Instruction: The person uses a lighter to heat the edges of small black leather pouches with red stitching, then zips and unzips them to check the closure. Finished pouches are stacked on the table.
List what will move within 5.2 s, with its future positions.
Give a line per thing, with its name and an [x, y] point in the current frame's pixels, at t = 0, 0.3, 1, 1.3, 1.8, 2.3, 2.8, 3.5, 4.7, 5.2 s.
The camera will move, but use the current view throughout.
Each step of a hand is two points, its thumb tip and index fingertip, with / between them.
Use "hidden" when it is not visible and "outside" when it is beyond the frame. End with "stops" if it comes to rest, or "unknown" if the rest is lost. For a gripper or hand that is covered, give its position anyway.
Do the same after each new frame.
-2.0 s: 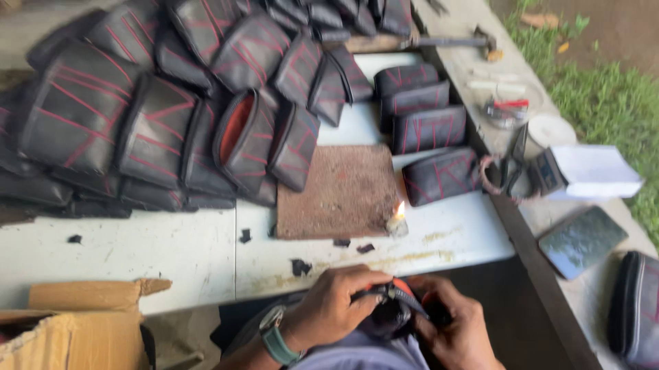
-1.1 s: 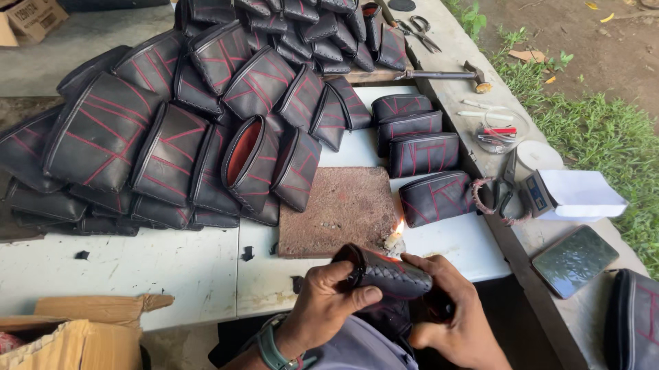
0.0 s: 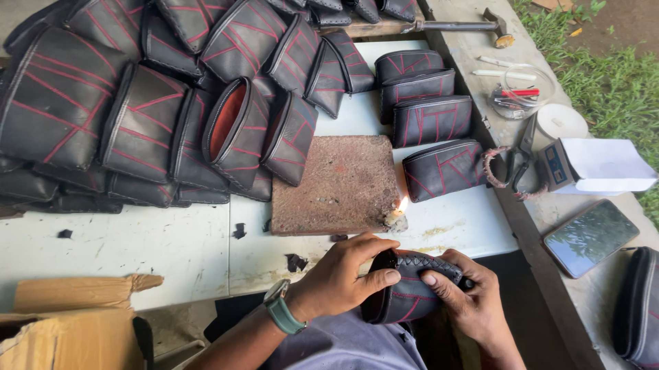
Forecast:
black leather pouch with red stitching: [407, 288] [425, 275] [435, 255] [434, 240] [433, 233] [431, 232] [454, 269] [453, 295] [445, 273] [445, 274]
left hand: [399, 276]/[397, 243] [397, 269]/[402, 249] [416, 237]/[400, 245] [415, 227]/[402, 238] [410, 220]/[399, 236] [408, 219]/[399, 237] [421, 240]/[416, 254] [415, 269]/[399, 235] [402, 220]/[405, 222] [401, 221]/[404, 223]
right hand: [426, 276]/[428, 273] [431, 275]/[440, 264] [441, 232]/[448, 230] [438, 218]/[445, 214] [429, 210]/[432, 201] [428, 210]/[430, 197] [433, 210]/[438, 212] [448, 250]/[435, 235] [433, 198]/[423, 204] [430, 198]/[422, 203]

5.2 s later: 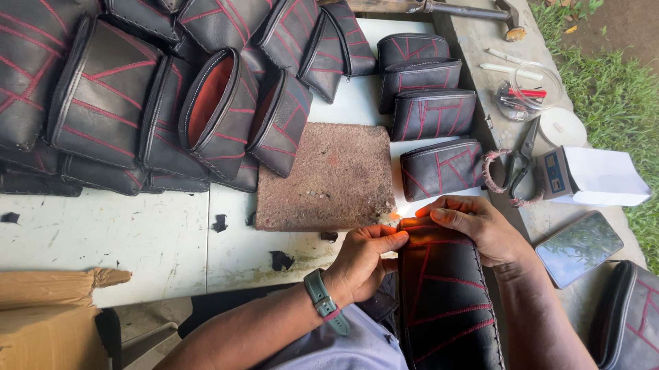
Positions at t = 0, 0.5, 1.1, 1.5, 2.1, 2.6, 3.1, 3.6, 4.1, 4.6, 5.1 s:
black leather pouch with red stitching: [447, 298] [446, 333] [441, 295] [439, 347] [418, 317] [421, 318] [413, 313] [414, 322] [425, 299] [421, 278] [418, 272]
left hand: [402, 235]/[404, 237] [430, 314]/[439, 275] [374, 322]/[375, 281] [443, 334]/[445, 305] [434, 311]/[441, 315] [435, 343]/[432, 331] [407, 320]/[400, 303] [392, 311]/[393, 284] [412, 273]/[417, 265] [403, 245]/[407, 241] [399, 242]/[402, 235]
right hand: [437, 212]/[425, 216] [468, 292]/[440, 260] [524, 303]/[486, 277] [464, 360]/[445, 348] [451, 325]/[458, 329] [443, 331]/[444, 324] [420, 326]/[417, 312] [434, 331]/[443, 321] [448, 278]/[464, 276] [444, 248]/[459, 249] [440, 242]/[456, 243]

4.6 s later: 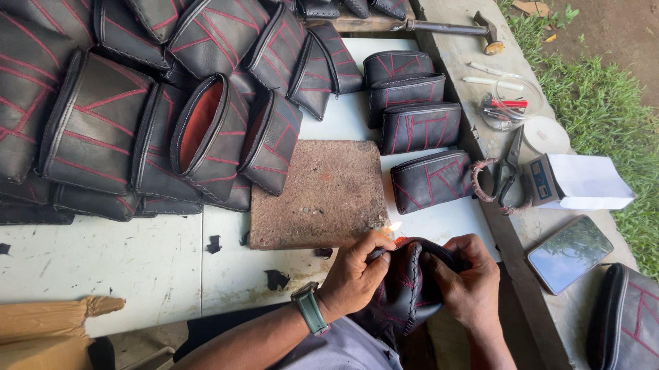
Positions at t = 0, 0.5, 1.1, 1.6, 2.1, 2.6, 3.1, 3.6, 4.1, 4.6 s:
black leather pouch with red stitching: [407, 286] [403, 279] [401, 280] [400, 279] [396, 284] [371, 302] [363, 348] [372, 341] [385, 347] [358, 332]
slim dark metal hand tool: hidden hidden hidden hidden hidden [419, 302] [393, 315] [457, 321] [523, 327] hidden
left hand: [388, 254]/[391, 249] [384, 251]/[386, 244] [382, 251]/[384, 243] [381, 252]/[383, 242] [378, 258]/[380, 249] [363, 310]/[368, 309] [360, 344]/[370, 337] [363, 338]/[376, 333] [354, 325]/[360, 329] [343, 317]/[353, 317]
right hand: [428, 255]/[444, 255] [425, 249]/[440, 249] [421, 250]/[438, 248] [420, 249]/[437, 247] [420, 268]/[438, 252] [473, 318]/[478, 329] [421, 322]/[429, 324] [417, 327]/[425, 333] [493, 319]/[492, 321] [382, 324]/[378, 291]

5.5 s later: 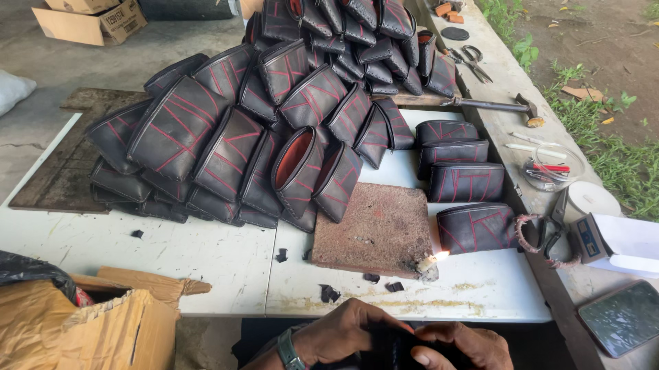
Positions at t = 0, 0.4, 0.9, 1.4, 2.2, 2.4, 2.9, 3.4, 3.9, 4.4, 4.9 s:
black leather pouch with red stitching: [396, 347] [414, 347] [284, 136] [287, 144] [300, 140] stops
black leather pouch with red stitching: [454, 153] [454, 153] [454, 153] [447, 154] [521, 180] [464, 297] [451, 325] [448, 337] [439, 333] [447, 333] [436, 336]
left hand: [387, 347]/[408, 333] outside/[415, 346] [275, 148]/[265, 119] [290, 137]/[257, 95] [348, 175]/[360, 170] [452, 264]/[462, 262] [444, 329]/[425, 320] [423, 318]/[422, 301] [421, 310]/[418, 296] [427, 312]/[421, 304] [427, 302]/[425, 291]
right hand: [418, 355]/[425, 339] [435, 297]/[431, 304] [509, 220]/[515, 212] [454, 162]/[450, 140] [546, 209]/[555, 203] [493, 326]/[493, 317] [457, 348]/[465, 344] [453, 345]/[458, 336] [448, 340]/[460, 338] [468, 315]/[447, 298] [455, 309]/[432, 298]

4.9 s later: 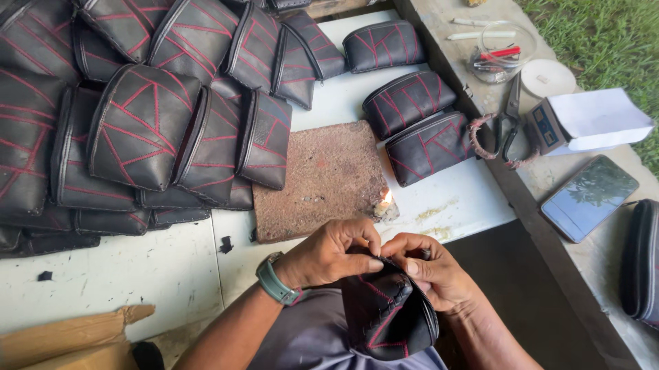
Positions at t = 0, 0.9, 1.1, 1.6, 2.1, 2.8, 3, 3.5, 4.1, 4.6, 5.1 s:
black leather pouch with red stitching: [389, 310] [395, 311] [398, 302] [402, 264] [392, 247] [387, 244] [387, 245] [388, 246] [391, 250] [349, 272] [320, 304]
slim dark metal hand tool: hidden hidden [438, 253] [464, 241] [455, 215] [448, 212] [450, 216] [448, 214] [469, 214] [431, 262] [380, 295]
left hand: [378, 267]/[375, 256] [380, 275]/[377, 260] [382, 266]/[374, 262] [385, 234]/[379, 234] [381, 220]/[375, 219] [376, 222]/[371, 219] [379, 221]/[373, 221] [377, 222]/[371, 221] [375, 239]/[368, 238] [356, 295]/[357, 300] [338, 326]/[338, 327]
right hand: [411, 265]/[387, 254] [413, 264]/[402, 252] [459, 231]/[444, 227] [433, 243]/[435, 236] [423, 216]/[433, 212] [417, 213]/[426, 208] [419, 214]/[428, 210] [417, 214]/[426, 210] [460, 216]/[463, 197] [409, 272]/[428, 258] [362, 299]/[377, 285]

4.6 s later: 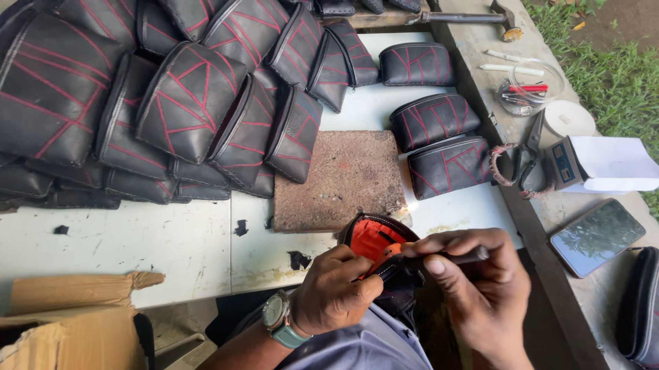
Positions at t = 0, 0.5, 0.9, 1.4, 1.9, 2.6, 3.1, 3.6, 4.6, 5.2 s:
black leather pouch with red stitching: [381, 252] [348, 277] [351, 252] [385, 267] [381, 259] [398, 284] [411, 339] [441, 319] [405, 310] [393, 293]
slim dark metal hand tool: [453, 257] [397, 286] [411, 295] [448, 284] [438, 288] [452, 315] [465, 295] hidden hidden hidden
left hand: [373, 283]/[378, 285] [352, 311]/[355, 309] [357, 304]/[362, 301] [373, 301]/[370, 301] [375, 299]/[380, 299] [363, 297]/[377, 272] [359, 322]/[380, 320] [382, 303]/[400, 296] [430, 295]/[416, 287] [418, 300]/[415, 291]
right hand: [431, 264]/[450, 253] [379, 288]/[395, 277] [383, 289]/[401, 282] [419, 304]/[422, 276] [408, 303]/[415, 282] [424, 316]/[431, 302] [442, 309]/[448, 306] [541, 246]/[487, 225] [456, 297]/[448, 290] [437, 280]/[424, 268]

